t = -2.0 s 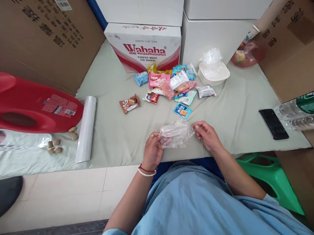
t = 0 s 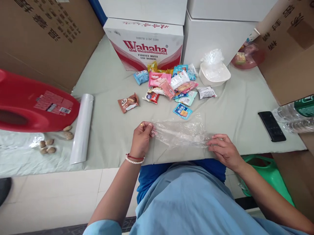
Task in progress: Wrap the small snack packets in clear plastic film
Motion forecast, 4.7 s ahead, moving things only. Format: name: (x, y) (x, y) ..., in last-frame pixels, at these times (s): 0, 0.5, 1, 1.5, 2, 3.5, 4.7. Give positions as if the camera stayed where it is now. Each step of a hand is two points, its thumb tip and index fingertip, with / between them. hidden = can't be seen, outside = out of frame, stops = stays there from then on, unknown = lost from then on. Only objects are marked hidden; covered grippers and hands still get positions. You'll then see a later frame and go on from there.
clear plastic film sheet: (180, 134) (180, 136) (176, 137) (175, 138) (171, 141) stops
light pink snack packet: (167, 89) (167, 89) (167, 89) (167, 89) (167, 89) (165, 90) (211, 111)
left hand: (154, 123)/(152, 127) (157, 123)/(153, 125) (149, 122)/(141, 115) (162, 158)/(160, 141) (162, 133)/(159, 121) (157, 132)/(152, 118) (155, 132)/(151, 119)
right hand: (213, 148)/(207, 152) (177, 165)/(175, 156) (184, 174)/(180, 176) (203, 137)/(201, 127) (186, 146)/(182, 133) (166, 95)/(166, 89) (213, 110)/(213, 109)

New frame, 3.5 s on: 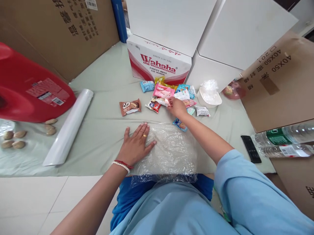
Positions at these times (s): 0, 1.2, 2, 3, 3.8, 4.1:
light pink snack packet: (168, 102) (206, 127) (206, 132) (198, 134) (169, 145) (177, 141)
right hand: (168, 107)/(169, 101) (209, 127)/(207, 126) (205, 137)/(208, 131) (196, 141)/(195, 130) (173, 150)/(168, 139) (180, 147)/(175, 136)

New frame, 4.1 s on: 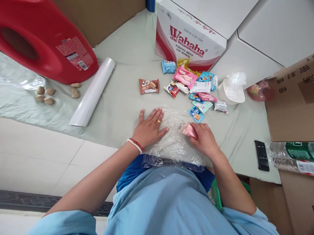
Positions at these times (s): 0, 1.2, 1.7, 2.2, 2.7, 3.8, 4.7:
clear plastic film sheet: (176, 138) (180, 136) (182, 133) (176, 128) (180, 128) (184, 135) (187, 135)
light pink snack packet: (189, 131) (183, 134) (183, 134) (183, 134) (183, 135) (179, 134) (183, 134)
left hand: (168, 127)/(165, 112) (152, 142)/(166, 134) (153, 141)/(155, 141) (148, 114)/(146, 107) (179, 135)/(179, 130) (169, 119)/(162, 110) (178, 139)/(181, 132)
right hand: (191, 137)/(188, 125) (197, 157)/(195, 144) (206, 150)/(201, 150) (205, 128)/(204, 122) (184, 114)/(182, 113) (181, 142)/(171, 139) (203, 128)/(194, 125)

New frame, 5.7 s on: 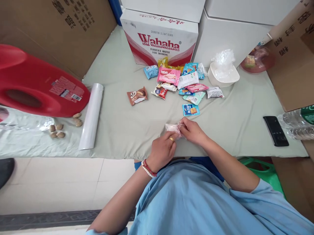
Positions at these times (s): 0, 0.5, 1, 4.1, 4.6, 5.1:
clear plastic film sheet: (174, 130) (170, 131) (180, 128) hidden (263, 57) (263, 57)
light pink snack packet: (174, 130) (170, 131) (180, 128) hidden (263, 57) (263, 57)
clear plastic film sheet: (224, 59) (224, 59) (224, 59) (228, 59) (203, 121) (196, 133)
left hand: (173, 142)/(180, 135) (174, 141)/(178, 143) (175, 135)/(177, 131) (160, 141)/(162, 137) (189, 134)/(186, 128) (181, 132)/(178, 134)
right hand: (180, 127)/(181, 127) (175, 128)/(172, 127) (180, 137)/(175, 132) (239, 53)/(242, 53) (203, 123)/(204, 125) (203, 134)/(205, 135)

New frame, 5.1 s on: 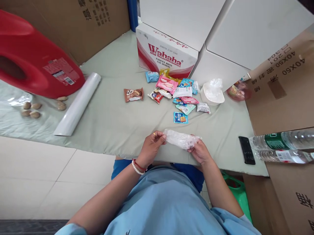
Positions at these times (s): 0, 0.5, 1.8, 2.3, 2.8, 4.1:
clear plastic film sheet: (181, 139) (174, 138) (176, 158) (170, 144) (164, 143) (164, 142)
left hand: (167, 135)/(164, 138) (167, 133)/(163, 137) (170, 143)/(172, 144) (134, 134)/(136, 138) (191, 159)/(183, 147) unknown
right hand: (187, 141)/(189, 142) (177, 146)/(177, 148) (180, 143)/(182, 144) (191, 132)/(192, 134) (188, 132)/(191, 133) (191, 128)/(192, 127)

